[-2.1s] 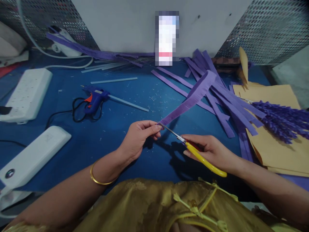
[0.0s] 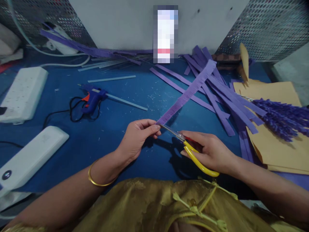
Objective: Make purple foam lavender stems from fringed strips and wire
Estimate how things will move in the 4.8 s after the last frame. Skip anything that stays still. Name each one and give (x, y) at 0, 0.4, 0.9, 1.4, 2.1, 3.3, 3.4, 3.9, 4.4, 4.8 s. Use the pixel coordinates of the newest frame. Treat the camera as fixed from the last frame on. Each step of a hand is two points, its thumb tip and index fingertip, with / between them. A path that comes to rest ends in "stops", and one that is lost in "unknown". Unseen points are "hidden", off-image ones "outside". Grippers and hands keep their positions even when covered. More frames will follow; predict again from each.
fringed purple foam strip: (187, 94) (189, 96) (191, 96) (192, 96) (190, 95) (191, 95) stops
right hand: (181, 152)/(176, 137) (182, 152)/(177, 139) (183, 151)/(177, 139) (183, 154)/(180, 151) (182, 153)/(178, 136) (183, 151)/(177, 138) (183, 151)/(177, 139) (182, 151)/(177, 139) (183, 153)/(178, 147) (183, 151)/(178, 142)

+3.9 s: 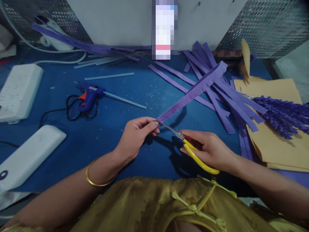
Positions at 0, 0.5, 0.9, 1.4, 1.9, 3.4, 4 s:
fringed purple foam strip: (193, 93) (193, 94) (193, 92) (191, 91) (190, 90) (194, 96) (190, 102)
right hand: (181, 149)/(176, 137) (183, 151)/(177, 145) (183, 149)/(178, 140) (181, 149)/(179, 134) (183, 149)/(178, 134) (181, 149)/(177, 139) (182, 150)/(176, 137)

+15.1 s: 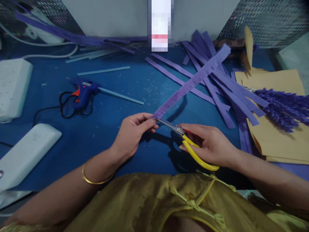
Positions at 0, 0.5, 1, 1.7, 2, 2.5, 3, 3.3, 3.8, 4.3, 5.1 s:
right hand: (180, 147)/(176, 130) (180, 147)/(176, 132) (180, 147)/(176, 133) (181, 146)/(176, 135) (181, 146)/(176, 137) (180, 148)/(176, 131) (181, 147)/(177, 132) (179, 148)/(176, 133) (180, 147)/(177, 134) (180, 146)/(177, 138) (180, 146)/(176, 132)

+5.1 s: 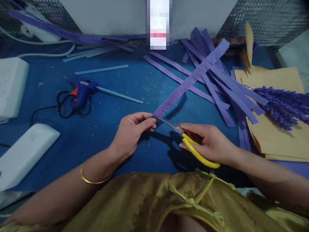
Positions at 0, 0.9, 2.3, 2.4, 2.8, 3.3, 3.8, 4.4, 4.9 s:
fringed purple foam strip: (192, 79) (191, 78) (192, 80) (193, 80) (191, 79) (191, 77) (192, 79) (192, 80) (187, 85)
right hand: (179, 145)/(176, 131) (180, 146)/(176, 131) (179, 145)/(177, 138) (179, 144)/(176, 136) (180, 146)/(176, 129) (181, 145)/(176, 130) (180, 146)/(176, 131) (180, 146)/(176, 132) (177, 145)/(176, 139)

